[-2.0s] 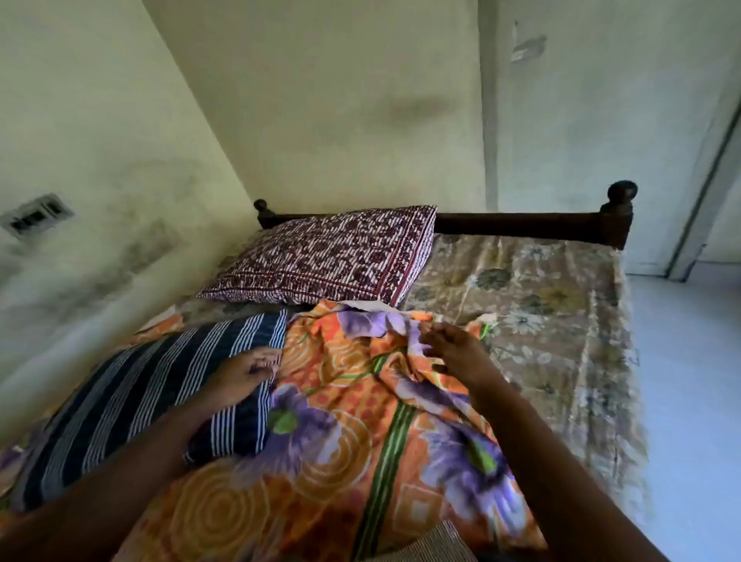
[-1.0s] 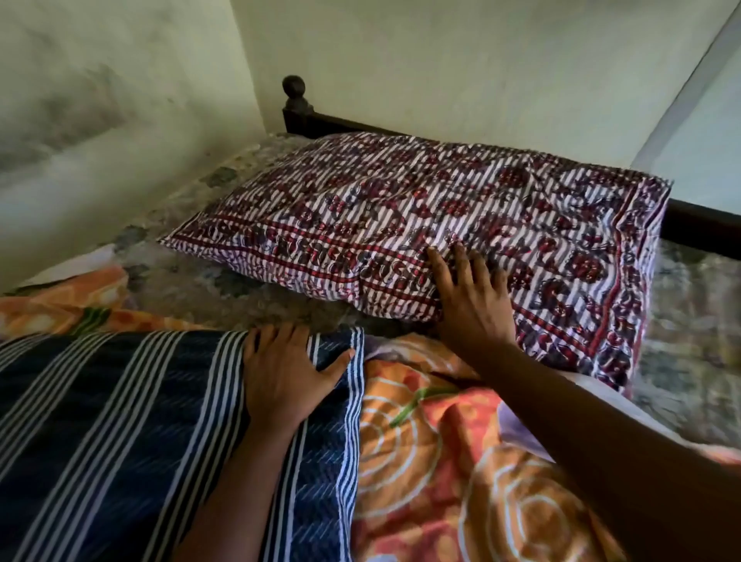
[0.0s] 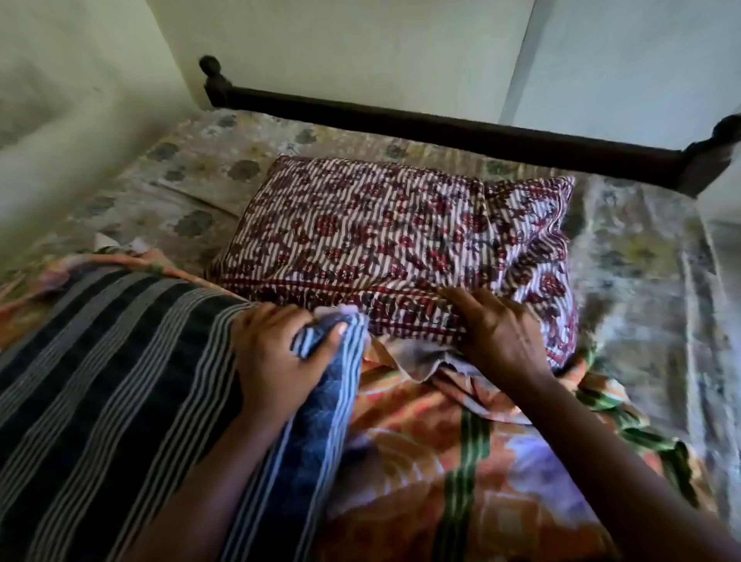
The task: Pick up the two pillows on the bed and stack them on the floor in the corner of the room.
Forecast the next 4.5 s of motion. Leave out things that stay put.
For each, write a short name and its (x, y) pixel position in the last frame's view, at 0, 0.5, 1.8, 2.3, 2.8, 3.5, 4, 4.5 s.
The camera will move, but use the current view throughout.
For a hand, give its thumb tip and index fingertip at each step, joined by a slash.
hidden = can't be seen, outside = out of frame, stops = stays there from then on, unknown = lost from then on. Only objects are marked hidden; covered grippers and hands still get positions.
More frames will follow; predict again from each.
maroon and white patterned pillow: (405, 249) (416, 268) outside outside outside outside outside outside
navy striped pillow: (168, 417) (202, 447) hidden hidden hidden outside outside outside
left hand: (341, 320)/(319, 338) (397, 421)/(369, 405) outside unknown
right hand: (450, 345)/(449, 298) (438, 376)/(449, 313) outside unknown

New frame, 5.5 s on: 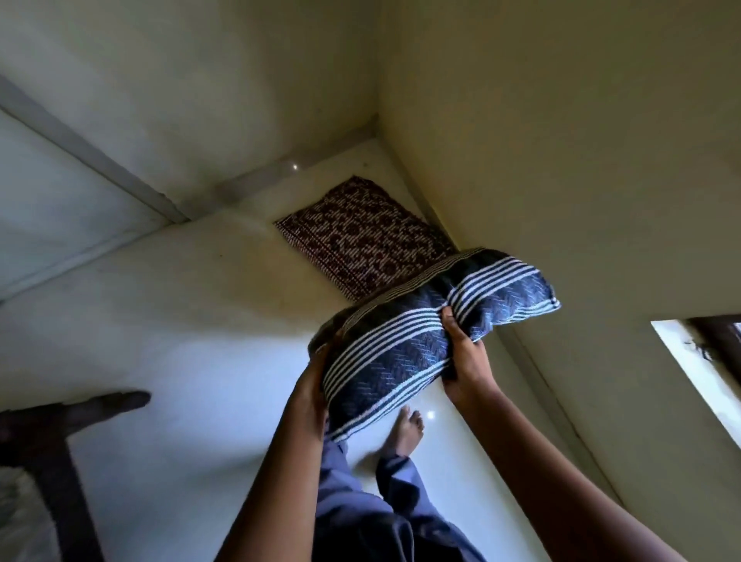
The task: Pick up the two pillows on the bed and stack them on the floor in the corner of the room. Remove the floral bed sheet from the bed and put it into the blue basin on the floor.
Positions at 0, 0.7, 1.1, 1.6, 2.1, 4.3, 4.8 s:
navy striped pillow: (423, 330) (393, 249) (389, 265) (387, 262) (395, 250) (382, 292) (382, 292)
left hand: (339, 334)/(352, 324) (373, 273)/(350, 259) (380, 303)/(358, 292) unknown
right hand: (438, 303)/(433, 299) (433, 269)/(434, 270) (432, 312)/(441, 318) (375, 309)/(383, 285) (378, 292)/(383, 267) outside outside

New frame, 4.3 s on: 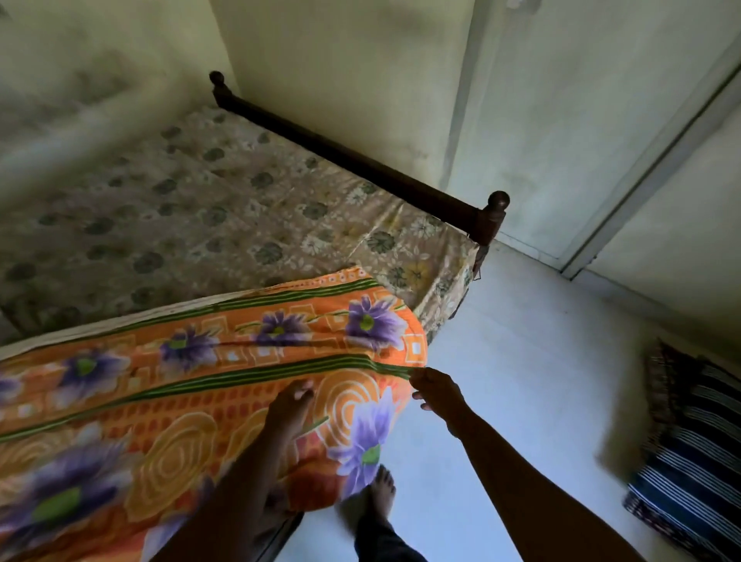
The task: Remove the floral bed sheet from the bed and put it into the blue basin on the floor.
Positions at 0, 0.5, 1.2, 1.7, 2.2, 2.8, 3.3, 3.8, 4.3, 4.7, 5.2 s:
orange floral bed sheet: (208, 406) (224, 377) (59, 496) outside outside outside outside outside outside outside outside
left hand: (311, 391)/(311, 384) (303, 342)/(299, 347) (197, 431)/(198, 433) outside outside outside unknown
right hand: (413, 381)/(408, 375) (379, 332)/(386, 333) (306, 481)/(303, 469) outside outside outside outside unknown

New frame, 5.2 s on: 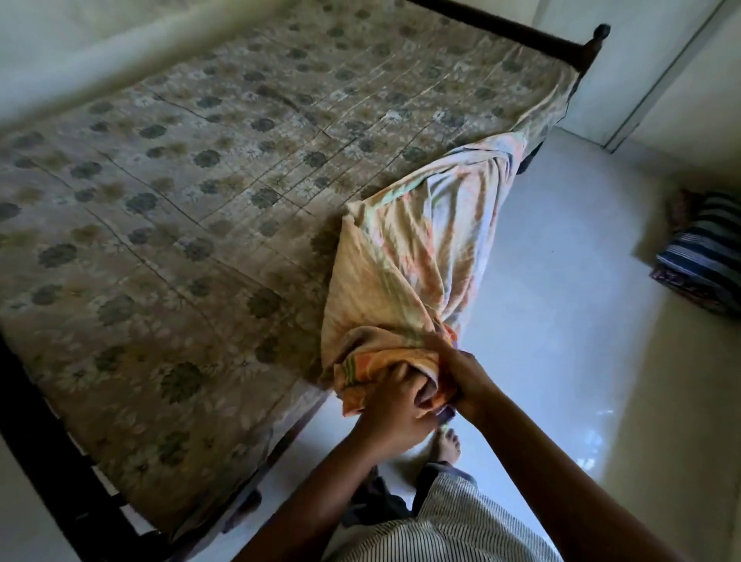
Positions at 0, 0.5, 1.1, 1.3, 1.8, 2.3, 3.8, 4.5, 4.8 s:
orange floral bed sheet: (405, 290) (420, 307) (457, 314) (424, 340) (376, 537) outside outside outside outside
left hand: (447, 404)/(433, 379) (411, 279)/(366, 276) (440, 364)/(463, 354) (451, 404)/(471, 385) (368, 513)/(291, 431) outside outside unknown
right hand: (425, 333)/(415, 351) (438, 371)/(444, 386) (511, 321)/(477, 332) (457, 324)/(451, 331) (363, 490)/(343, 462) outside outside outside unknown

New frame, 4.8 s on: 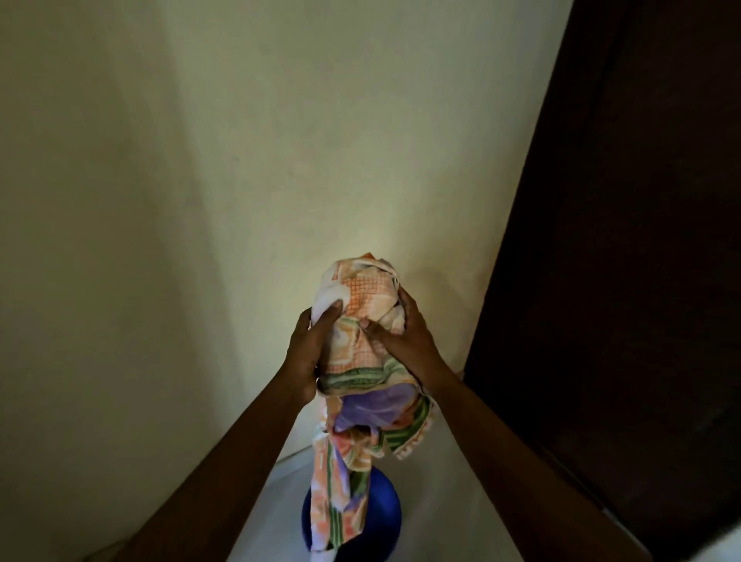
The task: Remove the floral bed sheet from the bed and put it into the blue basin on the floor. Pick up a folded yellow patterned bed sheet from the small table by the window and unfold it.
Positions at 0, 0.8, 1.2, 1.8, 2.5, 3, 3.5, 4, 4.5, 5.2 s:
orange floral bed sheet: (365, 365) (354, 403) (352, 431) (346, 461) hidden hidden hidden hidden hidden hidden
left hand: (340, 306)/(340, 305) (335, 384)/(328, 407) (332, 442)/(326, 454) (301, 533)/(295, 544) unknown
right hand: (359, 324)/(389, 287) (344, 394)/(350, 368) (352, 426)/(349, 423) (325, 485)/(327, 494) outside unknown

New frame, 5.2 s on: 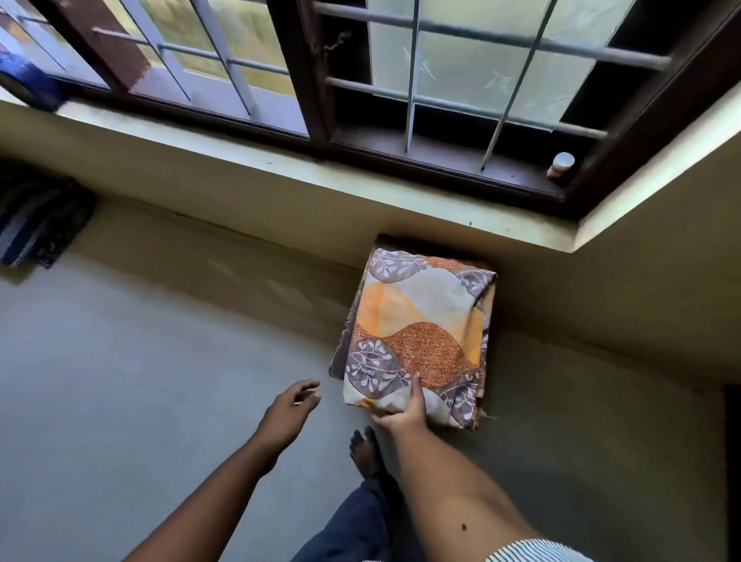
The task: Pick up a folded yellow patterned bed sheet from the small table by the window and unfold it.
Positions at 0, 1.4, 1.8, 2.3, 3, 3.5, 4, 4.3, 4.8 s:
folded yellow patterned bed sheet: (419, 336) outside outside outside outside outside outside outside outside
left hand: (315, 391)/(318, 382) outside outside outside outside outside outside outside outside
right hand: (410, 369)/(386, 384) outside outside outside outside outside outside outside outside

